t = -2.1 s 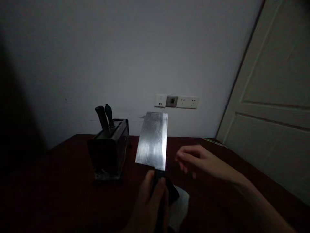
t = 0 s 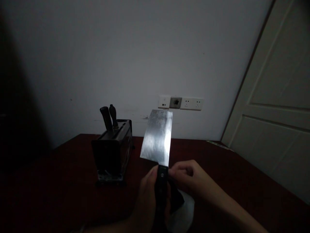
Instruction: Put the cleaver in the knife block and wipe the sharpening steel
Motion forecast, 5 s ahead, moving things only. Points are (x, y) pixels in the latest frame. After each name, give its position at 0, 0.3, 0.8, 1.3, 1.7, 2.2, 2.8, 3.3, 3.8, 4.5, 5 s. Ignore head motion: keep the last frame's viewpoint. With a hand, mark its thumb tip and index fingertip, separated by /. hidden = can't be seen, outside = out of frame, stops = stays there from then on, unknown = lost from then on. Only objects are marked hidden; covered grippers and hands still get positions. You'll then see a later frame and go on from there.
cleaver with black handle: (158, 151) (157, 150) (159, 152) (158, 158) (159, 160) (156, 165) (154, 164) (120, 92) (107, 92) (108, 96) (109, 97)
left hand: (157, 167)/(169, 180) (156, 168)/(169, 179) (159, 171)/(168, 179) (152, 180)/(162, 180) (148, 216)/(166, 208) outside/(182, 225) (147, 167)/(173, 162) (112, 48)/(113, 44) (107, 49)/(109, 47) (109, 56)/(111, 56) (111, 59)/(113, 58)
right hand: (167, 169)/(171, 181) (161, 174)/(164, 180) (159, 175)/(169, 180) (161, 171)/(171, 178) (162, 167)/(172, 178) (161, 176)/(172, 187) (176, 152)/(169, 171) (186, 168)/(184, 176) (191, 169)/(190, 175) (193, 168)/(191, 175) (190, 168)/(190, 176)

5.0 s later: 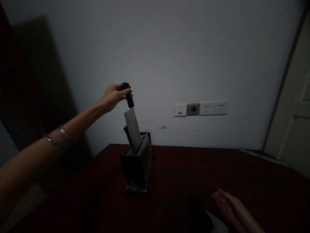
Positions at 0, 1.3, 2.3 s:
cleaver with black handle: (131, 120) (134, 124) (137, 129)
left hand: (130, 91)/(132, 88) (135, 100)/(135, 97) (138, 115)/(137, 109)

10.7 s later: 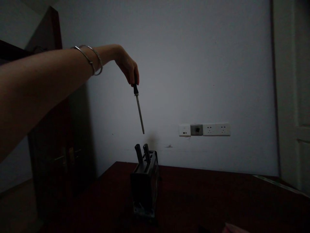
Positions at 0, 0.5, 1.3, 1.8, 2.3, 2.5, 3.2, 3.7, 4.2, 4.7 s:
sharpening steel with black handle: (138, 102) (141, 100) (170, 121) (189, 157) (204, 187) (206, 195) (206, 195) (217, 198) (213, 194) (218, 195)
left hand: (135, 83)/(138, 85) (136, 78)/(140, 80) (165, 99)/(170, 99) (178, 144)/(182, 140) (188, 188)/(195, 185) (192, 203)/(200, 199) (189, 217)/(197, 209) (199, 232)/(204, 215) outside/(209, 229) outside

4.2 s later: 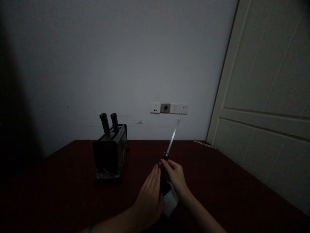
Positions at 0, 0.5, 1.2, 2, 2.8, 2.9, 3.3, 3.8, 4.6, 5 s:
sharpening steel with black handle: (169, 148) (172, 149) (177, 155) (176, 163) (168, 167) (168, 167) (167, 168) (167, 170) (170, 176) (170, 178)
black and white cloth: (169, 196) (169, 196) (168, 190) (168, 168) (165, 143) (165, 144) (161, 150) (160, 151) (166, 166) (169, 166)
left hand: (158, 195)/(162, 171) (160, 212)/(165, 185) (162, 210)/(168, 184) (162, 178)/(165, 171) (165, 149)/(167, 143) (163, 146)/(166, 144) (164, 144)/(160, 148) (163, 145)/(158, 150) (172, 161)/(166, 165) (175, 165)/(167, 168)
right hand: (161, 160)/(161, 163) (168, 158)/(166, 160) (180, 157)/(175, 167) (177, 166)/(177, 179) (170, 171)/(170, 185) (170, 171)/(171, 186) (169, 173)/(170, 187) (169, 172)/(169, 188) (169, 173)/(169, 187) (169, 176)/(169, 186)

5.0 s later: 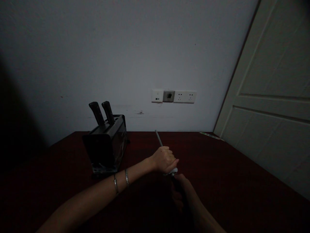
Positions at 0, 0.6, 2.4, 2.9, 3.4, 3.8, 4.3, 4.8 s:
sharpening steel with black handle: (172, 176) (175, 168) (173, 161) (166, 161) (170, 161) (170, 165) (169, 168) (163, 170)
black and white cloth: (172, 171) (171, 159) (150, 133) (144, 138) (145, 140) (147, 140) (145, 138) (154, 133)
left hand: (178, 162)/(169, 165) (178, 149)/(170, 151) (145, 123)/(147, 130) (138, 129)/(141, 134) (140, 133)/(143, 134) (143, 135)/(146, 136) (138, 134)/(143, 133) (153, 131)/(152, 132)
right hand: (171, 173)/(171, 185) (173, 173)/(176, 182) (176, 164)/(174, 181) (168, 173)/(177, 180) (173, 168)/(167, 174) (174, 167)/(167, 179) (171, 167)/(168, 183) (166, 176)/(165, 191)

